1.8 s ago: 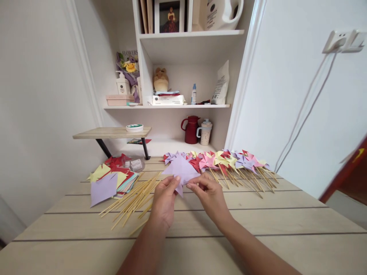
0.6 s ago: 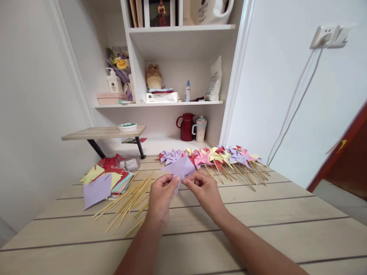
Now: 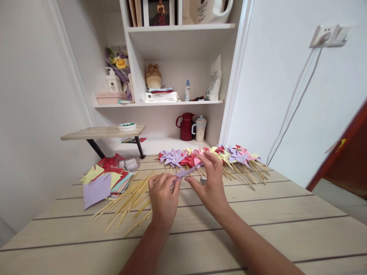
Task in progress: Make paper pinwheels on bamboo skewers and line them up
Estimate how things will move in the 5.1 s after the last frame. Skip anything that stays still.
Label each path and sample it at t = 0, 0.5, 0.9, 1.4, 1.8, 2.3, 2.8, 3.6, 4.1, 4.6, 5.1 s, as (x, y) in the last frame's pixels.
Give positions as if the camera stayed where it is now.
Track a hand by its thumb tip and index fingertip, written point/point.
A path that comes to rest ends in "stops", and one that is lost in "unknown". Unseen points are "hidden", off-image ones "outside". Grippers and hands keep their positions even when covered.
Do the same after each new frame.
purple paper pinwheel: (183, 174) (185, 176) (186, 176) (189, 177) (188, 179) (186, 180) (170, 171) (174, 171) (175, 172) (175, 174) (178, 179)
left hand: (178, 178)/(180, 180) (179, 180)/(183, 181) (174, 174)/(170, 164) (186, 179)/(184, 177) (186, 180)/(186, 182) (185, 179)/(182, 182) (168, 172)/(167, 170) (174, 173)/(173, 174) (177, 175)/(176, 176) (178, 176)/(176, 178) (179, 178)/(180, 181)
right hand: (188, 174)/(194, 156) (187, 178)/(185, 177) (187, 176)/(186, 175) (189, 177)/(188, 176) (187, 180)/(187, 177) (186, 178)/(187, 177) (187, 181)/(180, 171) (182, 182)/(179, 181) (184, 178)/(185, 183) (183, 178)/(185, 183) (187, 175)/(188, 163)

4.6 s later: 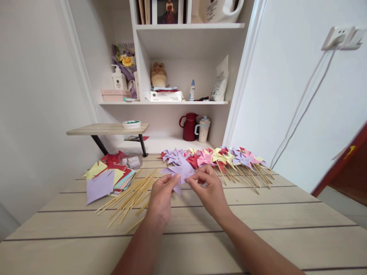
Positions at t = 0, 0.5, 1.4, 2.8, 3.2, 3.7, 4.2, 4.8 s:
purple paper pinwheel: (179, 173) (182, 178) (189, 176) (191, 176) (189, 177) (181, 177) (175, 177) (178, 175)
left hand: (183, 175)/(181, 177) (183, 177)/(184, 180) (182, 174)/(168, 158) (192, 179)/(189, 170) (193, 180)/(189, 177) (182, 174)/(180, 174) (176, 173)/(174, 171) (182, 175)/(179, 174)
right hand: (187, 178)/(189, 183) (192, 175)/(194, 163) (191, 177)/(192, 179) (192, 178)/(193, 179) (190, 179)/(195, 183) (192, 177)/(193, 165) (185, 184)/(182, 182) (186, 180)/(188, 183)

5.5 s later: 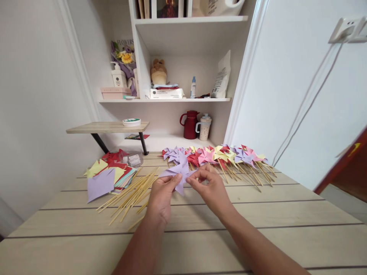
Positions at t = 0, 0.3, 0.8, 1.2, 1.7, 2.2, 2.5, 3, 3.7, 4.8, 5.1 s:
purple paper pinwheel: (180, 173) (182, 174) (185, 175) (190, 178) (191, 176) (193, 172) (192, 175) (189, 179) (184, 176) (164, 166) (173, 167)
left hand: (185, 175)/(184, 175) (185, 175)/(182, 173) (179, 176)/(184, 176) (184, 177)/(190, 179) (187, 178)/(180, 163) (187, 176)/(173, 159) (185, 179)/(186, 171) (185, 180)/(188, 180) (184, 178)/(184, 175) (165, 167)/(164, 165) (173, 170)/(172, 167)
right hand: (187, 177)/(190, 183) (187, 177)/(190, 182) (193, 174)/(194, 157) (193, 178)/(189, 173) (189, 181)/(190, 182) (194, 177)/(192, 175) (195, 177)/(193, 179) (191, 183)/(191, 185) (187, 182)/(187, 174) (223, 155)/(216, 155) (211, 161)/(212, 168)

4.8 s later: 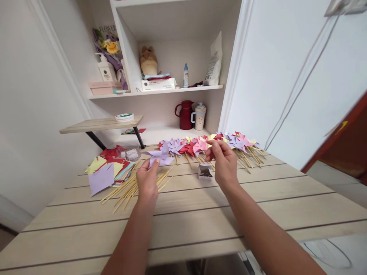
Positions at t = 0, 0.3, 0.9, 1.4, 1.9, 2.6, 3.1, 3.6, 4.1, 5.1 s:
purple paper pinwheel: (159, 158) (167, 158) (166, 159) (164, 160) (166, 159) (167, 161) (167, 160) (168, 161) stops
left hand: (159, 159)/(159, 157) (167, 161)/(166, 159) (164, 161)/(164, 160) (164, 162)/(163, 161) (167, 162)/(166, 161) (168, 162)/(167, 163) (168, 162)/(167, 162) (170, 163)/(169, 164) stops
right hand: (212, 143)/(206, 143) (202, 150)/(203, 156) (207, 170)/(206, 174) (207, 170)/(205, 174) (203, 167)/(203, 171) (193, 184)/(191, 189) (196, 185)/(192, 185) (197, 189)/(194, 190) stops

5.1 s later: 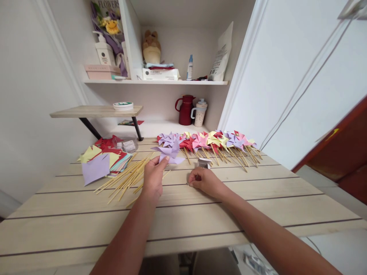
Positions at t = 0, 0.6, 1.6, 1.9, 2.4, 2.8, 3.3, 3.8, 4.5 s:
small metal pin: hidden (196, 168) (181, 160) (179, 162) (180, 161) (179, 161) (179, 159) (180, 159) hidden
right hand: (192, 185)/(191, 185) (197, 168)/(199, 170) (181, 160)/(183, 162) (179, 162)/(181, 164) (181, 161)/(183, 163) (181, 160)/(183, 162) (180, 160)/(182, 161) (181, 160)/(183, 162) (181, 158)/(184, 143)

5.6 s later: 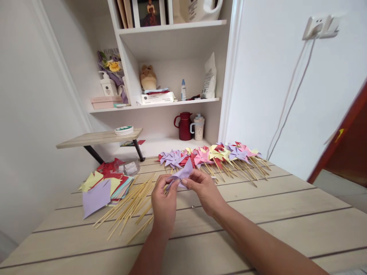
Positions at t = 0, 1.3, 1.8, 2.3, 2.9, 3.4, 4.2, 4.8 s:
right hand: (181, 181)/(181, 177) (181, 182)/(180, 177) (180, 181)/(181, 177) (181, 181)/(186, 179) (182, 182)/(187, 179) (182, 180)/(183, 172) (182, 183)/(188, 180) (182, 181)/(185, 177)

